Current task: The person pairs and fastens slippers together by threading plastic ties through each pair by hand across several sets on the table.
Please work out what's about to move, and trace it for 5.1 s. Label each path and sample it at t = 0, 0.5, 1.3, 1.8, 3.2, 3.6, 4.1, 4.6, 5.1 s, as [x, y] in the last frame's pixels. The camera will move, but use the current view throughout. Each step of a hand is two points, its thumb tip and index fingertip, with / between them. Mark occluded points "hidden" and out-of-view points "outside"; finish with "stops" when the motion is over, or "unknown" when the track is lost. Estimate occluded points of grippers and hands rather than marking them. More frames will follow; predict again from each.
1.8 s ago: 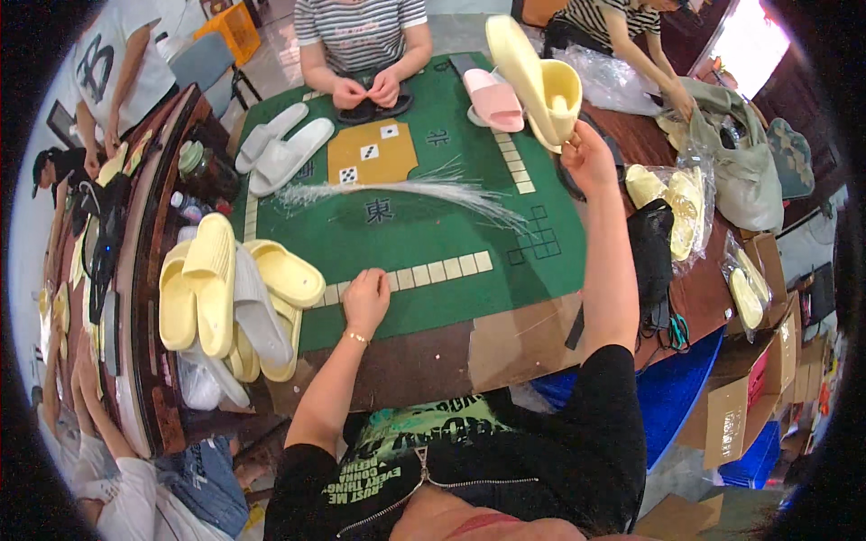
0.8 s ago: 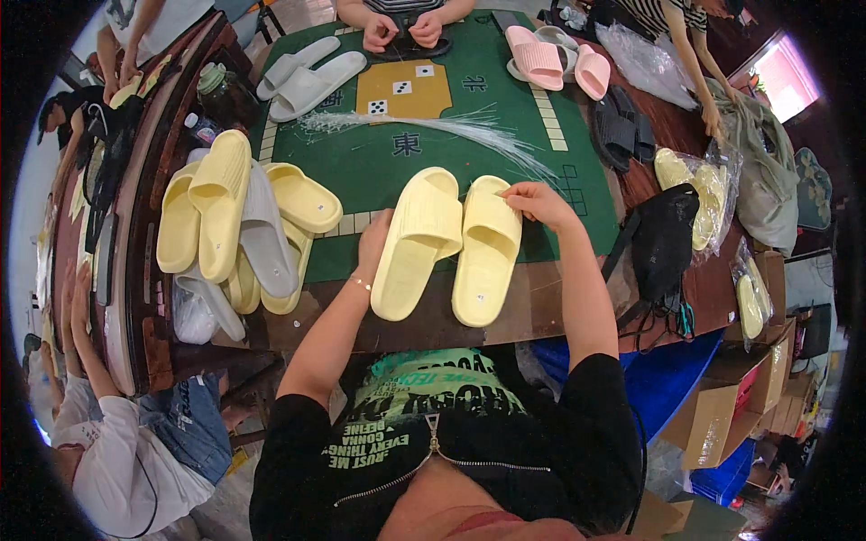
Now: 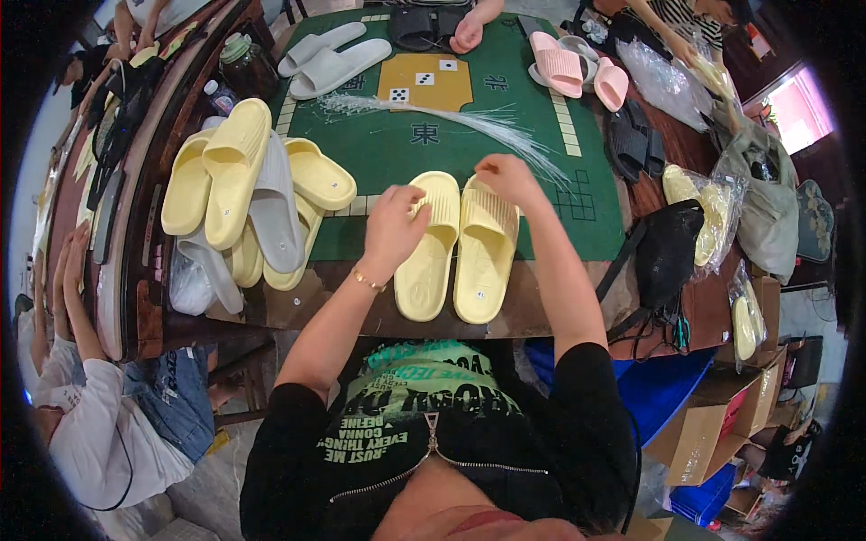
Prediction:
left hand: [427, 208]/[421, 197] [455, 184]/[453, 179] [457, 178]/[456, 176] [454, 180]/[455, 179] [456, 183]/[457, 182] [452, 185]/[453, 180] [469, 184]/[466, 183] [470, 182]/[466, 183] [459, 170]/[459, 171]
right hand: [480, 173]/[480, 169] [471, 159]/[471, 161] [468, 158]/[467, 164] [459, 170]/[461, 172] [461, 170]/[460, 170] [456, 173]/[454, 174] [475, 166]/[475, 167] [475, 166]/[473, 166] [471, 173]/[468, 173]

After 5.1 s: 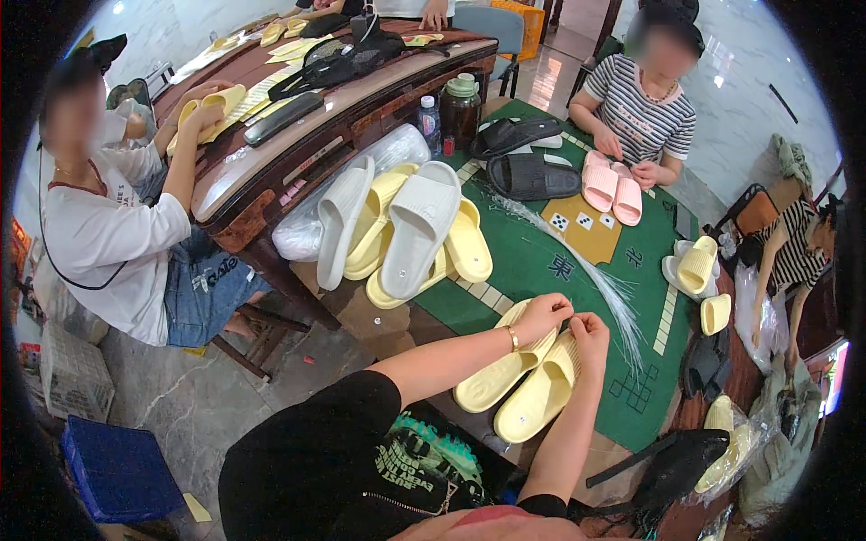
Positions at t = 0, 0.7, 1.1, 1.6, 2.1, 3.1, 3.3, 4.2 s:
thin clear plastic tie: [571, 315] [566, 314] [563, 313] [564, 313] [562, 311] [566, 308] [561, 299] [566, 301]
left hand: [570, 311]/[569, 313] [566, 312]/[568, 312] [561, 309]/[562, 308] [561, 311]/[563, 310] [561, 302]/[562, 302] [559, 296]/[560, 297] [555, 289]/[555, 289] [557, 290]/[557, 290]

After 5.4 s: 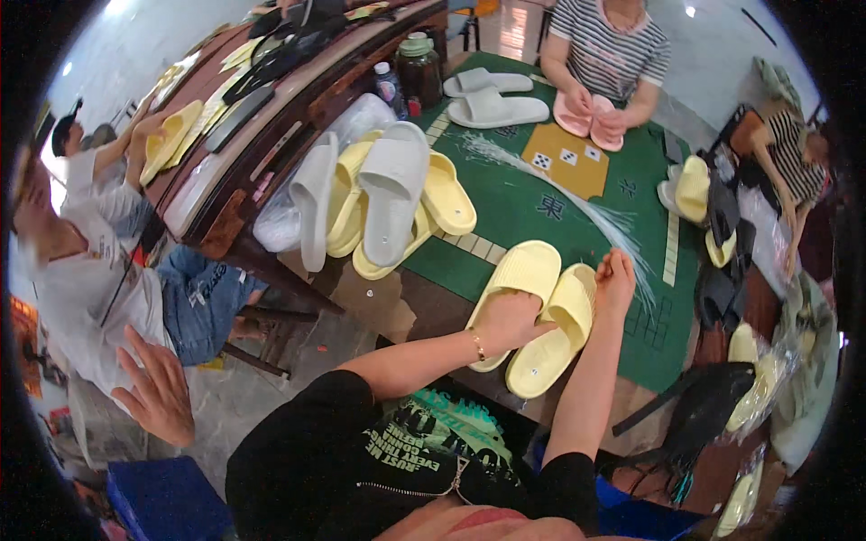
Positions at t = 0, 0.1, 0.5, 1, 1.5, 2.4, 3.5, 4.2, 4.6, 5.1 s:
yellow slipper: [514, 298] [514, 298] [434, 188] [308, 148] [315, 143] stops
yellow slipper: [555, 333] [554, 332] [482, 257] [366, 176] [373, 164] [376, 175] stops
black slipper: [731, 295] [731, 295] [731, 295] [731, 295] [731, 295] [731, 295] [563, 269] [509, 275] [500, 307] [496, 317]
black slipper: [712, 298] [712, 298] [712, 298] [712, 298] [712, 298] [712, 290] [624, 332] [550, 328] [551, 334] [544, 339]
left hand: [552, 325]/[528, 315] [551, 321]/[526, 317] [459, 230]/[438, 228] [342, 151]/[326, 146] [428, 182]/[430, 156] [518, 252]/[519, 246] [534, 249]/[536, 244] [493, 206]/[513, 220] [514, 250]/[508, 227] [552, 252]/[543, 249]
right hand: [617, 253]/[613, 248] [622, 254]/[617, 250] [620, 256]/[616, 254] [610, 254]/[606, 252] [596, 250]/[592, 250] [704, 301]/[704, 304] [683, 289]/[680, 272] [583, 281]/[586, 276] [593, 287]/[599, 279] [561, 261]/[562, 258]

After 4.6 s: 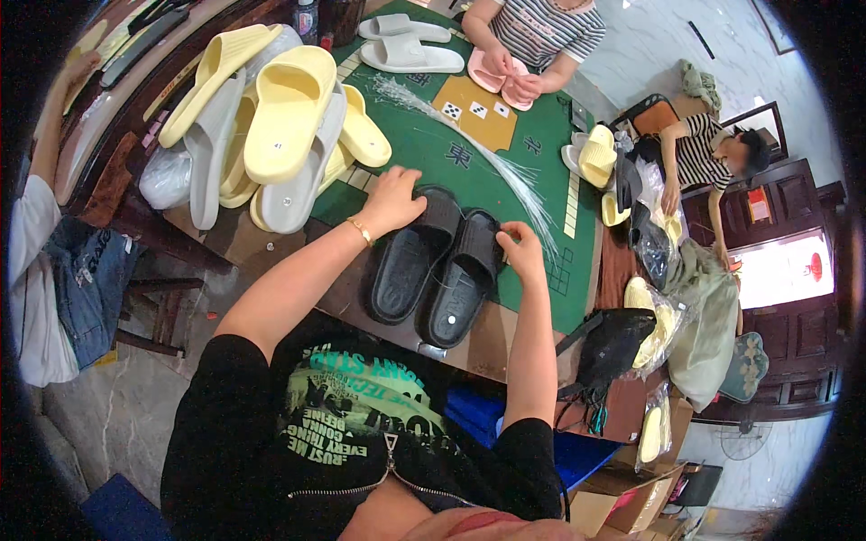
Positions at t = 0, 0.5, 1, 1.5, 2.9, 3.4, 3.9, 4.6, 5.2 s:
left hand: [421, 197]/[416, 173] [458, 200]/[448, 197] [458, 196]/[459, 190] [461, 193]/[459, 192] [462, 193]/[462, 190] [462, 198]/[464, 195] [463, 203]/[463, 201] [457, 184]/[458, 184] [462, 202]/[462, 200]
right hand: [498, 235]/[502, 228] [465, 209]/[465, 206] [467, 206]/[467, 204] [474, 205]/[475, 202] [473, 203]/[470, 207] [468, 208]/[469, 207] [465, 210]/[467, 208] [473, 206]/[474, 205] [470, 208]/[467, 212]

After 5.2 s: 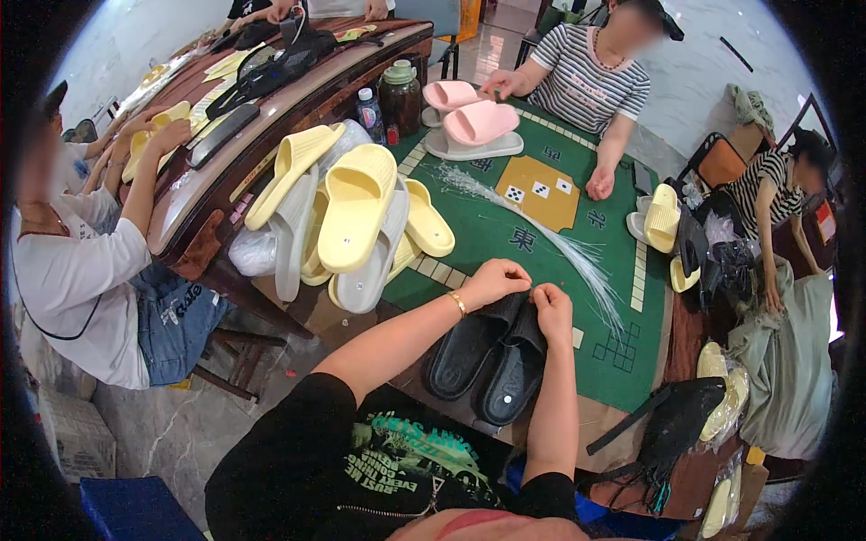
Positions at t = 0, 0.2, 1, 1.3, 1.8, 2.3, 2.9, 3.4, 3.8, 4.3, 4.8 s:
black slipper: [471, 346] [471, 346] [471, 346] [471, 346] [471, 346] [471, 346] [482, 321] [483, 294] [344, 141] [321, 170] [317, 168]
black slipper: [514, 365] [514, 365] [514, 365] [514, 365] [514, 365] [514, 365] [514, 365] [501, 347] [384, 200] [373, 184] [358, 198]
thin clear plastic tie: [530, 288] [531, 287] [522, 271] [518, 275] [514, 271] [521, 268] hidden hidden hidden hidden hidden
left hand: [526, 285]/[527, 283] [527, 285]/[527, 283] [506, 259]/[507, 257] [509, 267]/[510, 264] [509, 263]/[509, 260] [508, 260]/[509, 259] [500, 356]/[488, 330] [484, 321]/[478, 315] [358, 168]/[348, 163] [360, 183]/[352, 154] [499, 288]/[501, 271]
right hand: [536, 290]/[534, 293] [537, 288]/[535, 291] [538, 283]/[537, 283] [526, 283]/[528, 283] [523, 281]/[523, 280] [531, 285]/[531, 285] [574, 281]/[568, 280] [586, 287]/[577, 283] [583, 286]/[576, 281] [580, 288]/[573, 284] [596, 270]/[591, 266]

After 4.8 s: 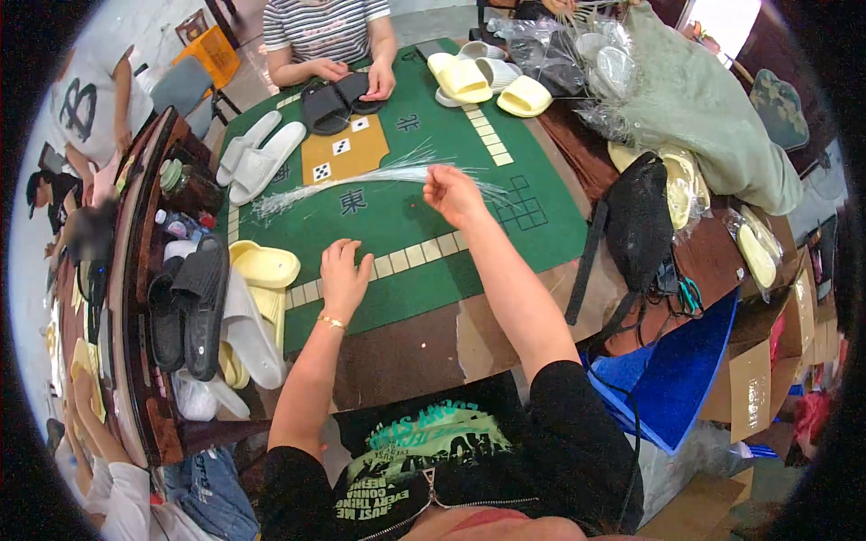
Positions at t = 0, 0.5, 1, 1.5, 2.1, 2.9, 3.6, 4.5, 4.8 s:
yellow slipper: [459, 77] [459, 77] [459, 77] [491, 92] [430, 248] [376, 255] [376, 303] [385, 313] [385, 313]
yellow slipper: [524, 96] [522, 97] [527, 103] [536, 67] [468, 290] [465, 267] [443, 287] [441, 296] [441, 296]
left hand: [368, 259]/[357, 245] [373, 258]/[360, 246] [377, 257]/[365, 245] [379, 253]/[367, 242] [352, 254]/[359, 246] [360, 275]/[332, 248] [346, 320]/[340, 301] [370, 234]/[369, 233] [383, 227]/[384, 225]
right hand: [436, 167]/[430, 168] [501, 136]/[507, 118] [500, 139]/[510, 121] [554, 42]/[550, 41] [378, 174]/[391, 143] [470, 249]/[478, 216] [445, 259]/[445, 229] [398, 225]/[397, 222] [403, 216]/[402, 216]

